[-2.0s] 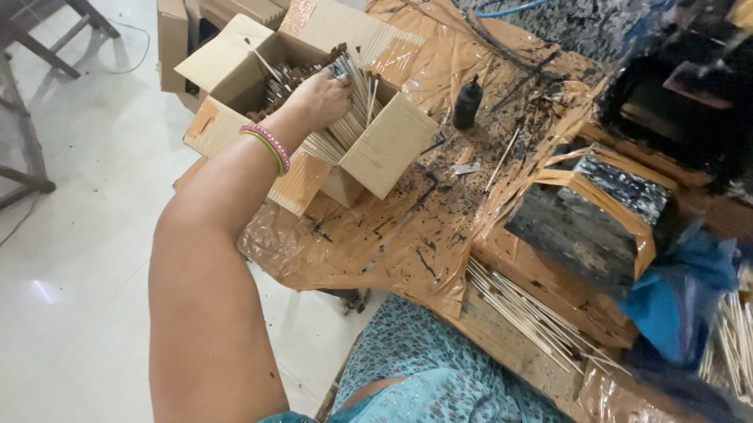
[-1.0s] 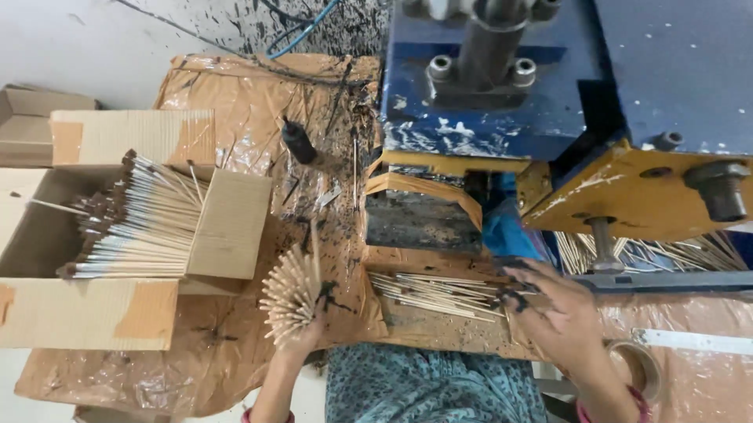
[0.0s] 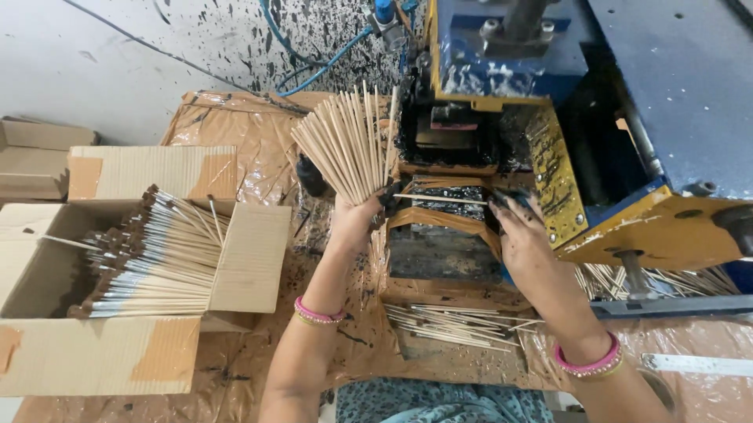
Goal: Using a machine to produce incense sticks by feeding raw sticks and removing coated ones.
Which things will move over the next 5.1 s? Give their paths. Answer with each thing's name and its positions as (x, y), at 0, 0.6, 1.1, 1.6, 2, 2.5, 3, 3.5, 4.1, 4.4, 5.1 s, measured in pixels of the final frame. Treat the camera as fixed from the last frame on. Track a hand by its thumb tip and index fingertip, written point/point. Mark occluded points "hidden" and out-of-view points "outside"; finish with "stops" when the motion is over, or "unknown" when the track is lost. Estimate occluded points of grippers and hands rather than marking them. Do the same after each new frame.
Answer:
bundle of wooden-handled brushes: (351, 159) (348, 156) (331, 273) (327, 155) (345, 151) (281, 253) (317, 160) (339, 157) (294, 281) (330, 224) (337, 154)
thin wooden-handled brush: hidden hidden (386, 248) (420, 199) (407, 194) hidden hidden hidden hidden hidden hidden
thin wooden-handled brush: hidden hidden hidden hidden hidden (333, 229) (418, 210) (400, 199) hidden hidden hidden
thin wooden-handled brush: hidden hidden hidden hidden hidden hidden hidden hidden (378, 262) (432, 258) (402, 197)
left hand: (375, 203)/(373, 181) (374, 202)/(374, 187) (355, 300)/(356, 290) (351, 212)/(353, 192) (373, 201)/(372, 183) (328, 274)/(330, 260) (348, 217)/(350, 197) (369, 204)/(369, 186) (342, 298)/(347, 283) (357, 264)/(362, 242) (372, 198)/(371, 186)
right hand: (506, 227)/(490, 203) (496, 219)/(492, 205) (527, 280)/(537, 255) (483, 222)/(468, 207) (498, 228)/(493, 210) (587, 284)/(597, 267) (486, 233)/(472, 218) (489, 228)/(482, 215) (542, 293)/(549, 280) (494, 266)/(482, 252) (493, 223)/(486, 201)

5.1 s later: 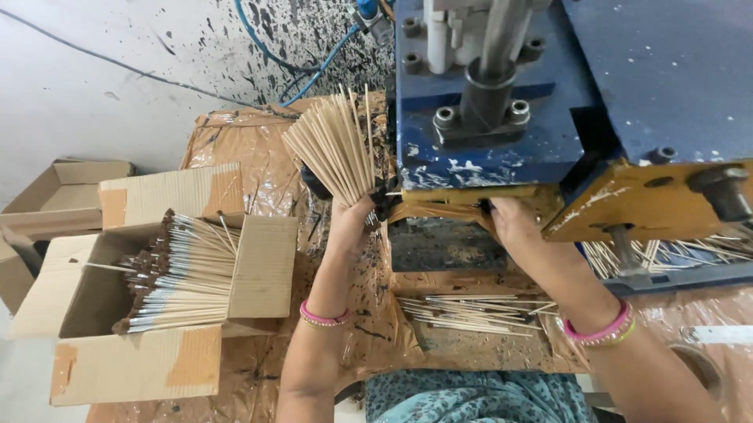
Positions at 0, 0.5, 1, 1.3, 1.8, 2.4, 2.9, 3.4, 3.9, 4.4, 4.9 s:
bundle of wooden-handled brushes: (335, 155) (290, 264) (304, 166) (335, 154) (310, 190) (343, 235) (348, 152) (316, 199) (384, 287) (373, 311) (368, 304)
thin wooden-handled brush: hidden (359, 228) (412, 198) (441, 190) (463, 201) hidden hidden hidden hidden hidden hidden
thin wooden-handled brush: hidden hidden hidden hidden hidden (442, 256) (417, 192) (478, 208) hidden hidden hidden
left hand: (375, 195)/(373, 183) (345, 286)/(348, 278) (351, 209)/(349, 198) (378, 197)/(373, 186) (349, 231)/(348, 210) (368, 267)/(379, 250) (380, 203)/(378, 181) (349, 239)/(344, 206) (401, 310)/(404, 306) (390, 320)/(391, 298) (380, 317)/(381, 304)
right hand: (497, 210)/(488, 188) (592, 273)/(605, 252) (481, 209)/(462, 195) (511, 208)/(494, 187) (549, 234)/(550, 236) (497, 257)/(491, 247) (514, 219)/(501, 213) (561, 239)/(553, 227) (524, 284)/(522, 254) (383, 331)/(397, 269) (404, 300)/(391, 282)

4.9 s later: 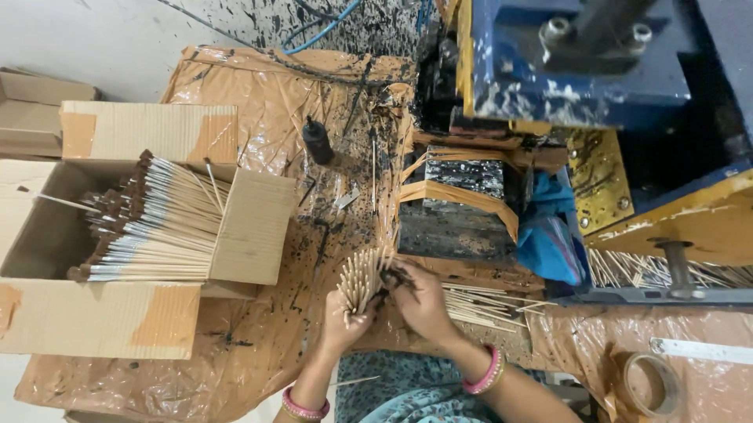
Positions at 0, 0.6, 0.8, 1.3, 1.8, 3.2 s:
bundle of wooden-handled brushes: (361, 284) (338, 176) (360, 126) (362, 130) (264, 267) (267, 260)
thin wooden-handled brush: hidden (440, 221) (452, 172) (458, 172) (523, 240) hidden
left hand: (371, 299)/(374, 286) (369, 217)/(375, 204) (384, 178)/(389, 159) (387, 179)/(390, 168) (301, 278)/(297, 267) (305, 260)/(288, 248)
right hand: (398, 284)/(387, 264) (502, 236)/(495, 222) (524, 192)/(503, 178) (522, 201)/(517, 186) (633, 297)/(636, 280) (702, 279)/outside

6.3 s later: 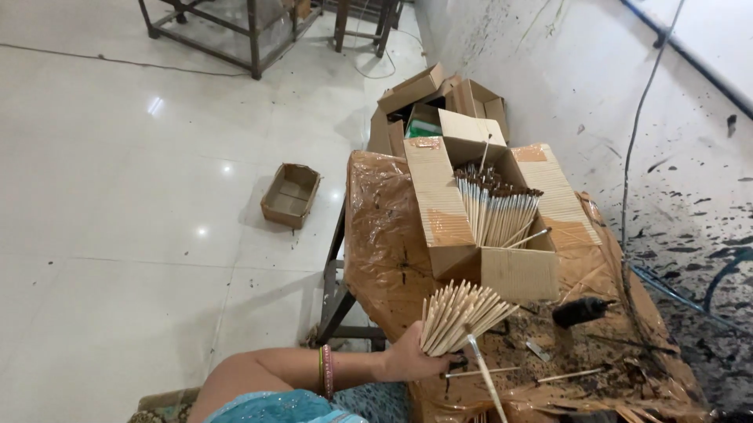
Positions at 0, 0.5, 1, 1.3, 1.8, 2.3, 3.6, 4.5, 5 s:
bundle of wooden-handled brushes: (459, 320) (513, 311) (437, 263) (450, 289) (470, 288) (445, 293) (446, 278) (495, 214) (464, 277)
thin wooden-handled brush: (487, 378) (538, 406) outside (466, 421) outside outside outside (537, 347) hidden
left hand: (457, 359)/(467, 339) (513, 375)/(528, 338) (457, 358)/(466, 342) (461, 369)/(468, 350) (474, 376)/(483, 353) (465, 374)/(471, 369) (463, 354)/(464, 348) (536, 348)/(553, 374) (474, 350)/(483, 338)

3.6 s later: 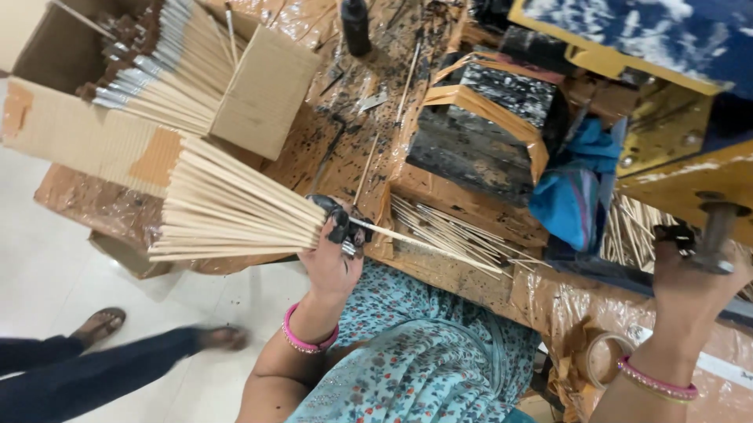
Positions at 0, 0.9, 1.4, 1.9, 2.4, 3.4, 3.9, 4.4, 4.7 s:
bundle of wooden-handled brushes: (241, 209) (67, 189) (237, 196) (320, 186) (318, 185) (146, 105) (175, 98) (54, 145) (110, 130)
thin wooden-handled brush: (429, 247) (299, 192) hidden hidden hidden hidden hidden hidden hidden
thin wooden-handled brush: hidden hidden hidden hidden hidden (325, 132) (347, 119) (274, 123) (379, 129)
left hand: (336, 217)/(332, 211) (301, 192)/(332, 190) (332, 207)/(324, 192) (400, 224)/(392, 204) (398, 224)/(393, 210) (236, 101)/(235, 94) (239, 89)/(251, 86) (302, 121)/(308, 138) (421, 129)/(450, 99)
right hand: (676, 250)/(692, 252) (559, 229)/(567, 216) (541, 255)/(563, 227) (528, 271)/(545, 238) (530, 277)/(547, 247) (376, 164)/(379, 137) (403, 144)/(397, 124) (367, 162)/(385, 117) (322, 177)/(335, 142)

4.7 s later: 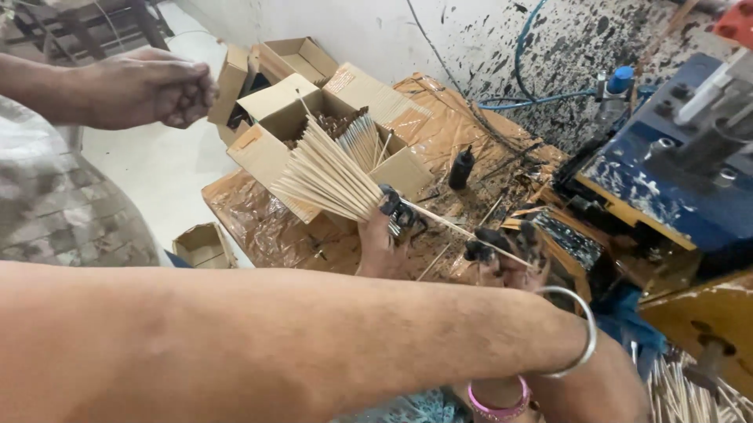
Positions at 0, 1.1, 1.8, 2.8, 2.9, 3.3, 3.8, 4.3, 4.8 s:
bundle of wooden-handled brushes: (333, 176) (396, 275) (534, 421) outside outside outside outside outside outside
left hand: (497, 238)/(522, 226) (427, 309)/(427, 296) outside/(539, 404) outside outside outside outside outside outside
right hand: (406, 253)/(425, 234) outside (496, 404)/(533, 390) outside outside outside outside outside outside

